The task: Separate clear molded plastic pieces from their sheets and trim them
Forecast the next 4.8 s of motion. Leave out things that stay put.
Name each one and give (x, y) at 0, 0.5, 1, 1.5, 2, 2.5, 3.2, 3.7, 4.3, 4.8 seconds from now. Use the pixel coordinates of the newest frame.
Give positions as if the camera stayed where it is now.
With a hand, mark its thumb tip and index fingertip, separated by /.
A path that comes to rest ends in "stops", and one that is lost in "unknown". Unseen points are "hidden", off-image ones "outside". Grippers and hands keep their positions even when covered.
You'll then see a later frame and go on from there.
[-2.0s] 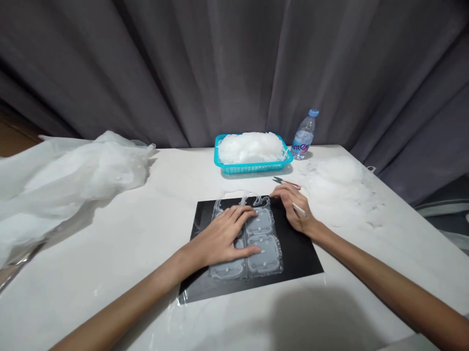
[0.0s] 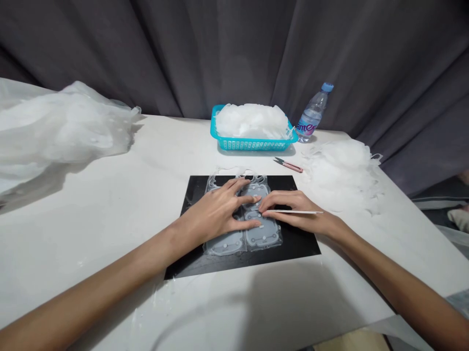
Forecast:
white-handled craft knife: (293, 212) (299, 211) (301, 207) (302, 208) (311, 201) (301, 207) (300, 214) (293, 215) (291, 223) (289, 224)
right hand: (266, 216)/(260, 218) (275, 211)/(267, 216) (276, 210)/(272, 214) (277, 210)/(272, 214) (283, 207)/(278, 209) (279, 209)/(272, 215) (273, 215)/(268, 216) (268, 216)/(264, 218) (266, 220)/(258, 219) (264, 218)/(260, 220)

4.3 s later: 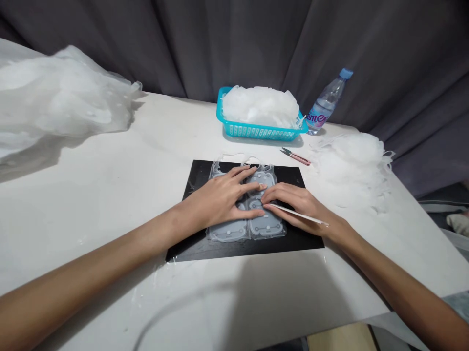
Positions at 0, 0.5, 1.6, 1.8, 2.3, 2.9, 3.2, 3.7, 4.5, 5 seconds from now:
white-handled craft knife: (296, 214) (295, 215) (300, 212) (298, 213) (306, 212) (290, 214) (289, 208) (296, 195) (292, 212) (294, 216)
left hand: (264, 215)/(262, 187) (265, 215)/(262, 186) (264, 214)/(261, 186) (264, 215)/(262, 186) (264, 215)/(262, 186) (263, 215)/(262, 184) (264, 214)/(263, 168) (265, 214)/(259, 164) (265, 216)/(258, 166) (265, 216)/(257, 168)
right hand: (270, 209)/(262, 208) (268, 207)/(264, 209) (271, 208)/(266, 208) (270, 208)/(264, 208) (278, 209)/(273, 209) (266, 205)/(254, 196) (265, 204)/(255, 200) (265, 190)/(258, 192) (267, 205)/(257, 197) (269, 205)/(260, 195)

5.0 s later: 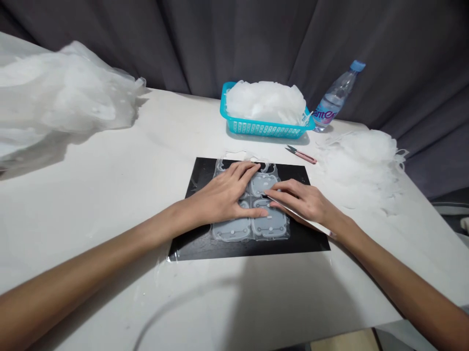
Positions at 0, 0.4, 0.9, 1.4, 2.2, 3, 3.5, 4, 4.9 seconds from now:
white-handled craft knife: (299, 216) (300, 219) (341, 204) (295, 207) (283, 199) (279, 189) (291, 213) (285, 207) (275, 204)
clear molded plastic sheet: (251, 199) (250, 202) (249, 200) (251, 203) (258, 212) (261, 218) (258, 212) (261, 209) (262, 208)
clear square plastic piece: (265, 183) (260, 185) (264, 175) (262, 176) (264, 188) (284, 212) (262, 180) (264, 179) (268, 177)
left hand: (268, 215)/(261, 166) (268, 187)/(251, 179) (264, 182)/(251, 178) (272, 197)/(256, 191) (284, 209)/(271, 200) (294, 218)/(277, 227) (275, 176)/(267, 184) (272, 190)/(264, 188) (275, 194)/(268, 184)
right hand: (273, 204)/(264, 194) (275, 204)/(264, 195) (302, 175)/(283, 177) (271, 191)/(271, 197) (277, 190)/(277, 191) (274, 185)/(272, 188) (270, 202)/(274, 189) (270, 200)/(274, 195) (264, 196)/(268, 198)

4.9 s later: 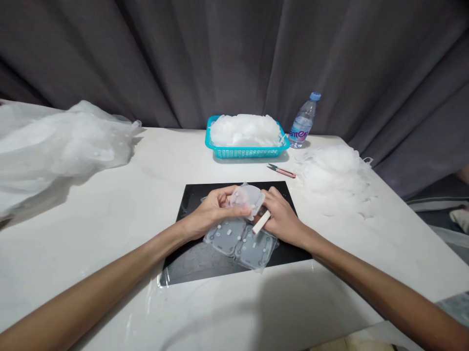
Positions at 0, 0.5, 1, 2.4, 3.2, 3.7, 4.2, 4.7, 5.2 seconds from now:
white-handled craft knife: (262, 221) (271, 237) (266, 242) (279, 231) (271, 216) (272, 218) (264, 222) (274, 217) (270, 216)
clear molded plastic sheet: (243, 228) (243, 228) (246, 228) (248, 228) (249, 228) (252, 227) stops
clear square plastic piece: (247, 200) (247, 201) (249, 200) (238, 213) (237, 214) (241, 216) (243, 217) stops
left hand: (254, 214)/(250, 205) (254, 212)/(250, 201) (254, 208)/(253, 207) (252, 211)/(249, 206) (254, 218)/(247, 209) (258, 222)/(252, 211) (260, 227)/(251, 209) (258, 222)/(251, 207) (259, 224)/(252, 215)
right hand: (251, 215)/(255, 217) (253, 223)/(257, 224) (263, 219)/(251, 223) (257, 208)/(253, 205) (256, 212)/(256, 214) (255, 216)/(253, 214) (255, 210)/(256, 213) (260, 209)/(260, 212) (255, 218)/(255, 220)

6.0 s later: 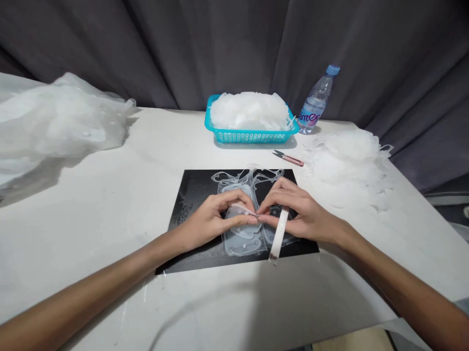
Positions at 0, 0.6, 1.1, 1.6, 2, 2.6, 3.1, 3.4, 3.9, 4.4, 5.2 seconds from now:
white-handled craft knife: (280, 232) (280, 228) (374, 144) (372, 148) (292, 218) (277, 221) (275, 221) (277, 222) (290, 214) (287, 215) (279, 220)
clear square plastic piece: (245, 213) (253, 211) (359, 129) hidden hidden hidden hidden hidden hidden hidden hidden
left hand: (259, 219)/(253, 217) (253, 209)/(249, 213) (242, 226)/(245, 198) (243, 228)/(247, 197) (240, 231)/(237, 210) (243, 232)/(241, 205) (242, 230)/(243, 202) stops
right hand: (262, 221)/(259, 218) (267, 205)/(267, 207) (369, 131)/(375, 133) (381, 131)/(376, 137) (255, 216)/(251, 218) (245, 223)/(244, 224) (244, 221)/(243, 222) (247, 219)/(246, 225) (257, 218)/(257, 220) (257, 216)/(256, 219) (246, 221)/(245, 223)

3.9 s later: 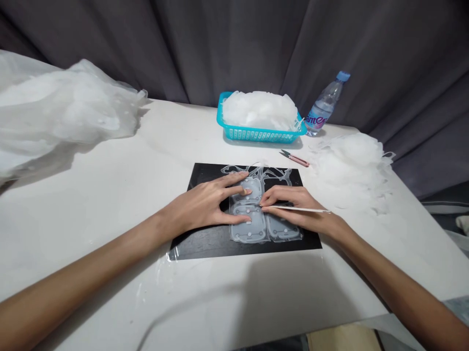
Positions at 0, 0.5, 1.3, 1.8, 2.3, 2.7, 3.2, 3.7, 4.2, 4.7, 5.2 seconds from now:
white-handled craft knife: (298, 209) (294, 209) (287, 213) (281, 218) (292, 214) (283, 218) (289, 214) (278, 224) (285, 224) (278, 225) (279, 225)
right hand: (266, 210)/(265, 212) (265, 209)/(264, 212) (255, 213)/(253, 215) (252, 213)/(252, 216) (260, 212)/(260, 213) (254, 214)/(252, 215) (256, 213)/(257, 215) (251, 214)/(250, 217) (255, 212)/(256, 217) (251, 214)/(252, 218) (250, 213)/(252, 217)

